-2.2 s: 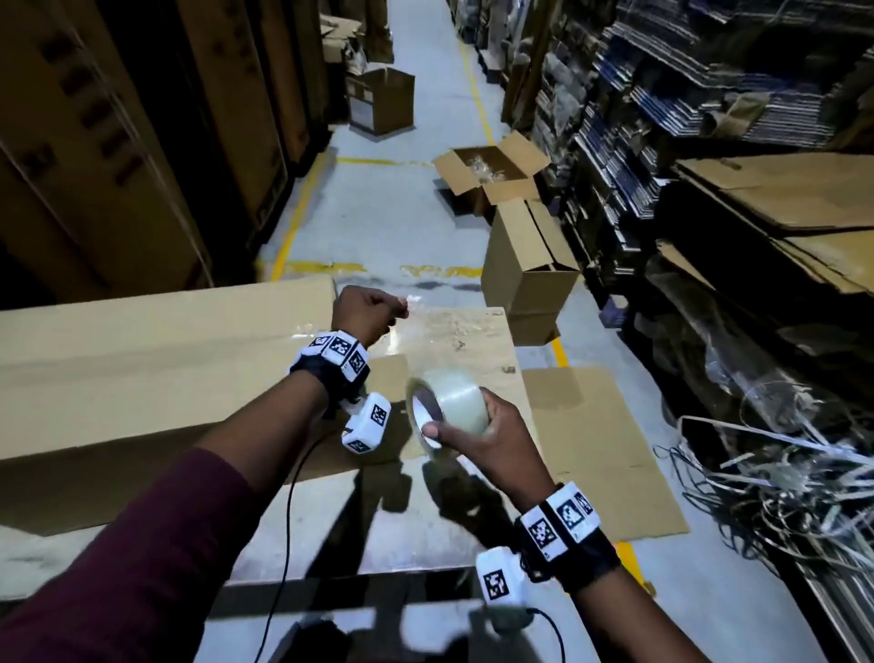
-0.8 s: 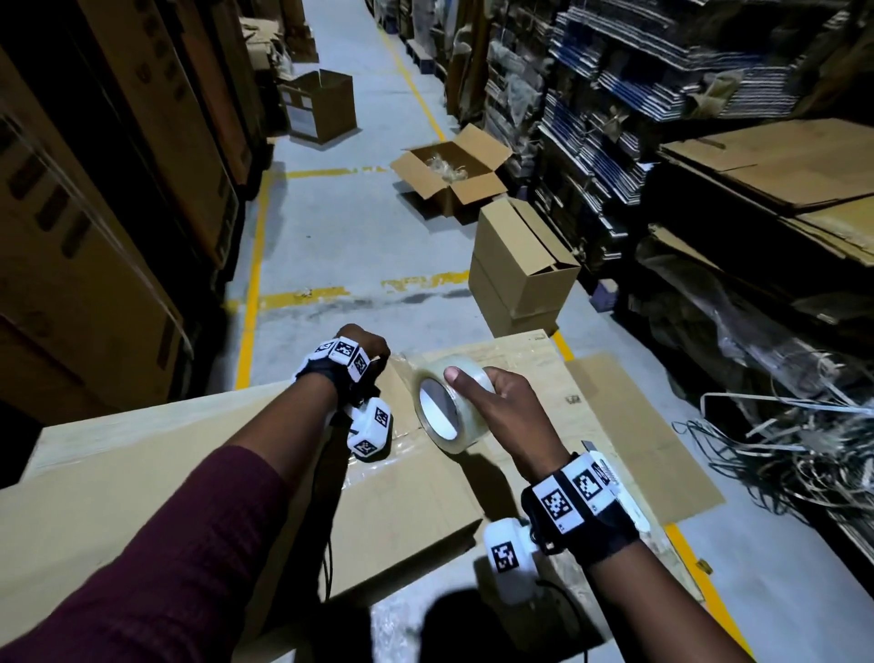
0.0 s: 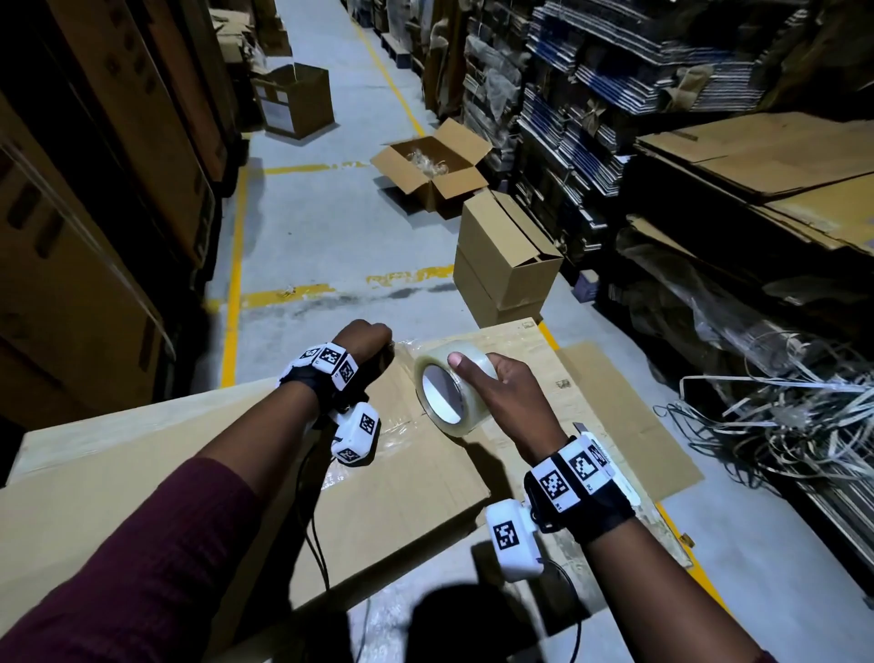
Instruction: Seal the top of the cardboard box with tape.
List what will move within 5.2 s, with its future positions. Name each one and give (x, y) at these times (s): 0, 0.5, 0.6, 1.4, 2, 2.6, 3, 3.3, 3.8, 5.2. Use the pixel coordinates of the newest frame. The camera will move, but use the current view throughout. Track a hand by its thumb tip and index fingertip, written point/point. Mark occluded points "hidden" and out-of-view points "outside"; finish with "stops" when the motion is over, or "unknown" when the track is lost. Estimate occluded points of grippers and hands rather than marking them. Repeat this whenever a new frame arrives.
clear tape roll: (453, 390) (491, 459) (505, 481) (531, 578) (494, 594) (500, 586) stops
left hand: (384, 342)/(384, 356) (402, 343)/(386, 348) (403, 344)/(386, 353) (414, 350)/(394, 369) (413, 348)/(390, 371) (434, 397)/(405, 356) (413, 364)/(405, 355) (413, 365)/(409, 360) (405, 366)/(419, 364) (437, 493)/(425, 465)
right hand: (454, 354)/(462, 382) (482, 402)/(520, 436) (489, 421)/(534, 457) (502, 507)/(559, 549) (489, 524)/(527, 583) (408, 461)/(440, 409) (408, 402)/(433, 398) (423, 420)/(434, 403) (414, 384)/(432, 391) (432, 531)/(425, 456)

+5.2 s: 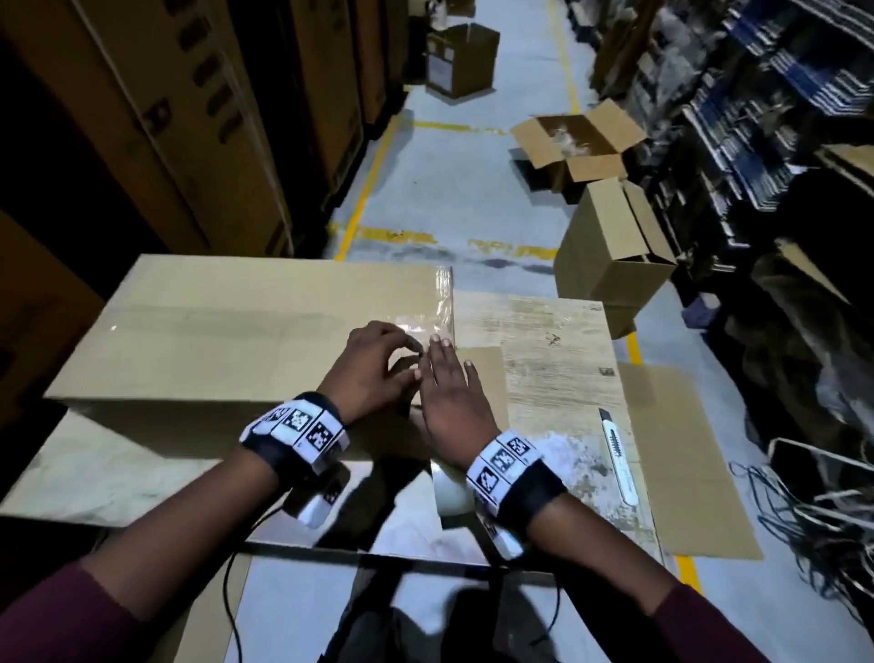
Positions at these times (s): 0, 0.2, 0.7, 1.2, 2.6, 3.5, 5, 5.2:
clear tape roll: (452, 488) (452, 488) (444, 460) (448, 481) (444, 492) (439, 505) (531, 516) (532, 509)
white utility knife: (619, 458) (619, 458) (619, 458) (596, 451) (478, 418) (485, 437) hidden (593, 431)
left hand: (417, 373)/(418, 353) (404, 412)/(403, 413) (457, 428)/(427, 420) (452, 447)/(459, 434) (459, 434)/(457, 442) (467, 448)/(457, 457) (549, 477)/(532, 473) (549, 468)/(541, 462)
right hand: (407, 408)/(424, 350) (401, 388)/(422, 333) (570, 458)/(592, 439) (599, 491)/(614, 481) (513, 409)/(508, 413) (533, 435)/(502, 426) (552, 447)/(555, 450) (546, 447)/(548, 453)

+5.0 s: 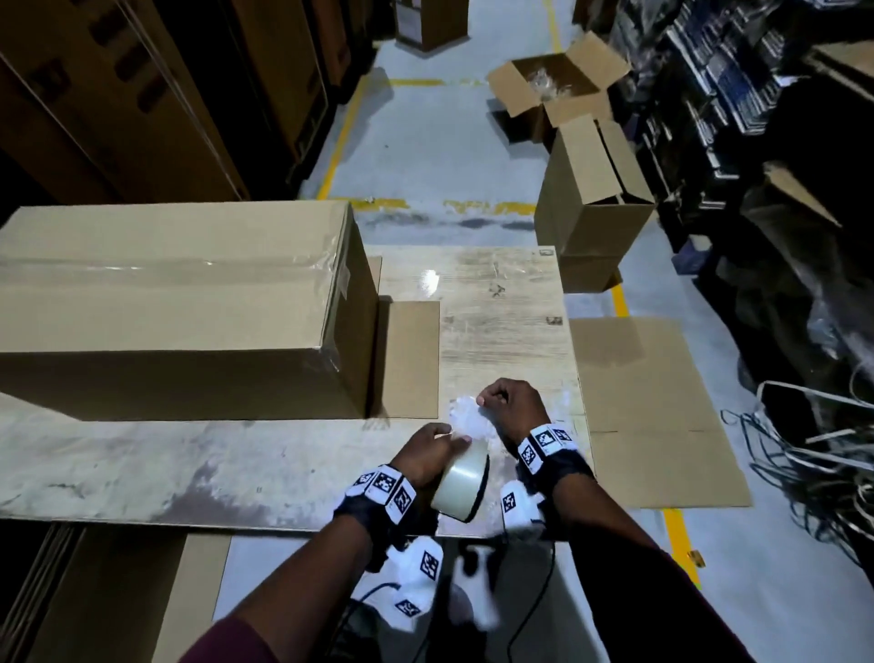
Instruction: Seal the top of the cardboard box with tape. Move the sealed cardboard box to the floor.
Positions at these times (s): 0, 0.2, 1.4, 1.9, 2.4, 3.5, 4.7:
long taped cardboard box: (178, 303) (178, 303) (178, 303) (178, 303) (178, 303) (141, 301) (176, 235)
white utility knife: hidden (526, 385) (527, 416) stops
left hand: (470, 438)/(457, 434) (471, 427)/(466, 422) (314, 301)/(323, 303) (307, 338)/(304, 326) (325, 366)/(303, 325) (249, 327)/(255, 287) (238, 281)/(261, 241)
right hand: (482, 405)/(483, 408) (479, 406)/(481, 412) (372, 325)/(367, 317) (327, 356)/(330, 339) (367, 359)/(352, 347) (269, 206)/(292, 183) (277, 374)/(281, 374)

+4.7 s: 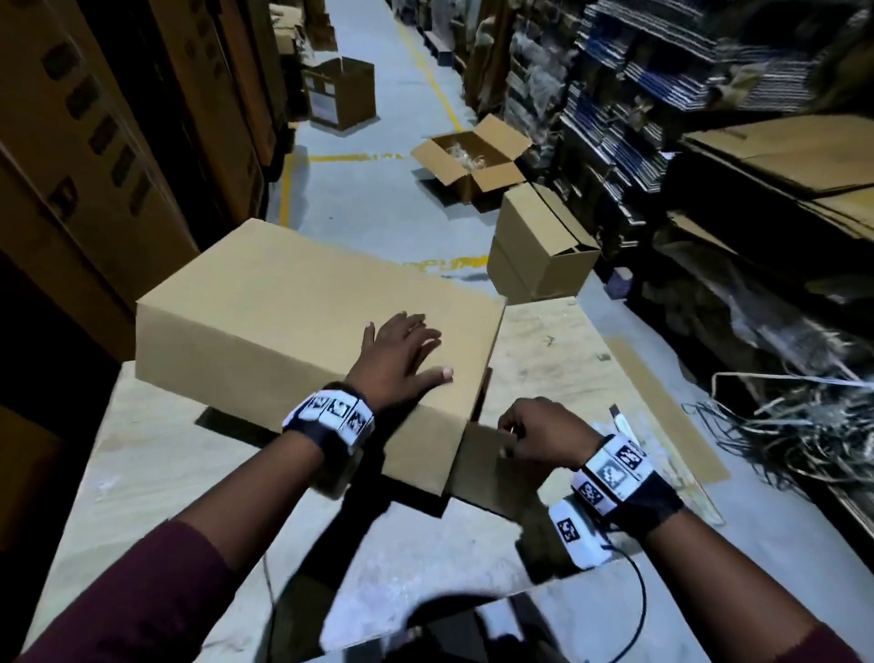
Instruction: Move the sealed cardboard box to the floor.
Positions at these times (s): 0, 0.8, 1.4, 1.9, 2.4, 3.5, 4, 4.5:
long taped cardboard box: (321, 342) (398, 342) (430, 365) (393, 375) (385, 378) (391, 385) (392, 393) (430, 353)
left hand: (451, 374)/(437, 336) (528, 204)/(490, 177) (489, 296)/(483, 229) (322, 397)/(299, 375) (382, 529)/(398, 449) (415, 404)/(395, 364) (489, 413)/(465, 388) (483, 448)/(469, 396)
right hand: (504, 449)/(504, 448) (642, 310)/(626, 325) (601, 328)/(582, 304) (450, 376)/(471, 356) (438, 502)/(441, 402) (561, 234)/(575, 242) (515, 346)/(508, 326) (524, 345)/(520, 330)

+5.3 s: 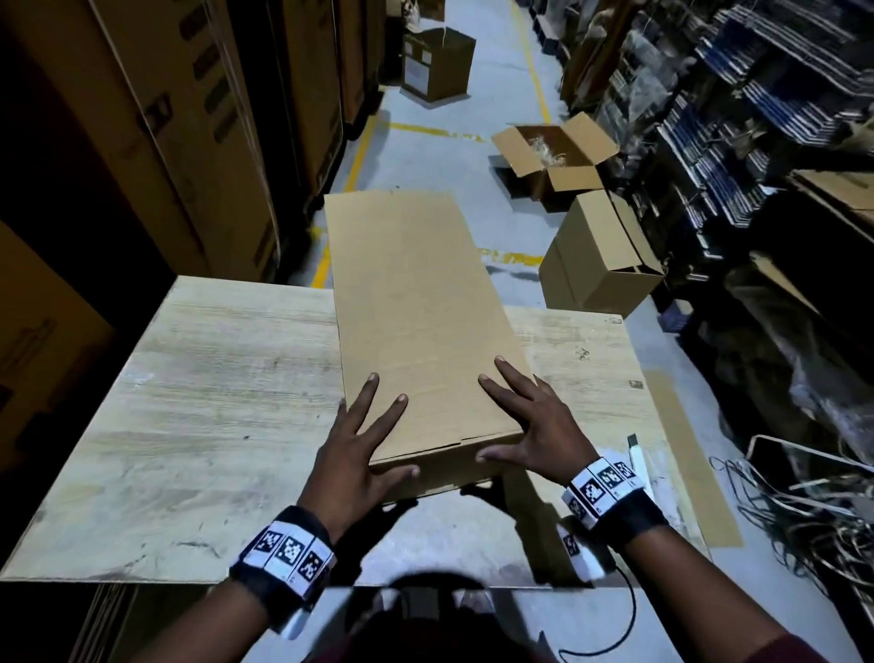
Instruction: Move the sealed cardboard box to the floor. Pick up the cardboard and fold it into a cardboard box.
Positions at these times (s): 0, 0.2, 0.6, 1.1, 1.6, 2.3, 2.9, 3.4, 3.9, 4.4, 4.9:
long taped cardboard box: (417, 335) (417, 328) (506, 264) (802, 291) (858, 275) (799, 236) (668, 183) (645, 203) stops
left hand: (418, 472)/(406, 397) (395, 458)/(392, 383) (500, 406)/(511, 322) outside outside outside (689, 201)/(696, 176) (657, 224)/(665, 206) (657, 231)/(663, 214) (686, 226)/(679, 199) (832, 326)/(804, 299)
right hand: (478, 460)/(480, 377) (464, 451)/(469, 378) (578, 405)/(594, 328) outside outside outside (717, 202)/(721, 178) (684, 229)/(687, 208) (679, 236)/(681, 212) (712, 236)/(723, 212) (859, 316)/(855, 293)

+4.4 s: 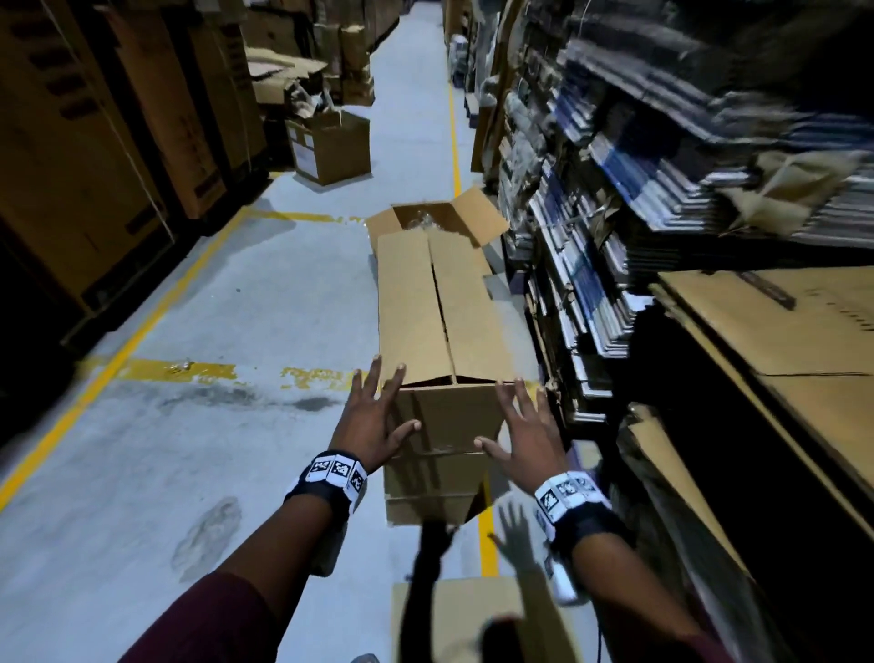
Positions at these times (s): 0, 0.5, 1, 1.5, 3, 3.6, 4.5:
foldable brown cardboard carton: (485, 622) (485, 622) (485, 622) outside outside hidden hidden
left hand: (417, 421)/(400, 365) outside outside outside outside unknown
right hand: (478, 436)/(502, 380) outside outside outside outside outside unknown

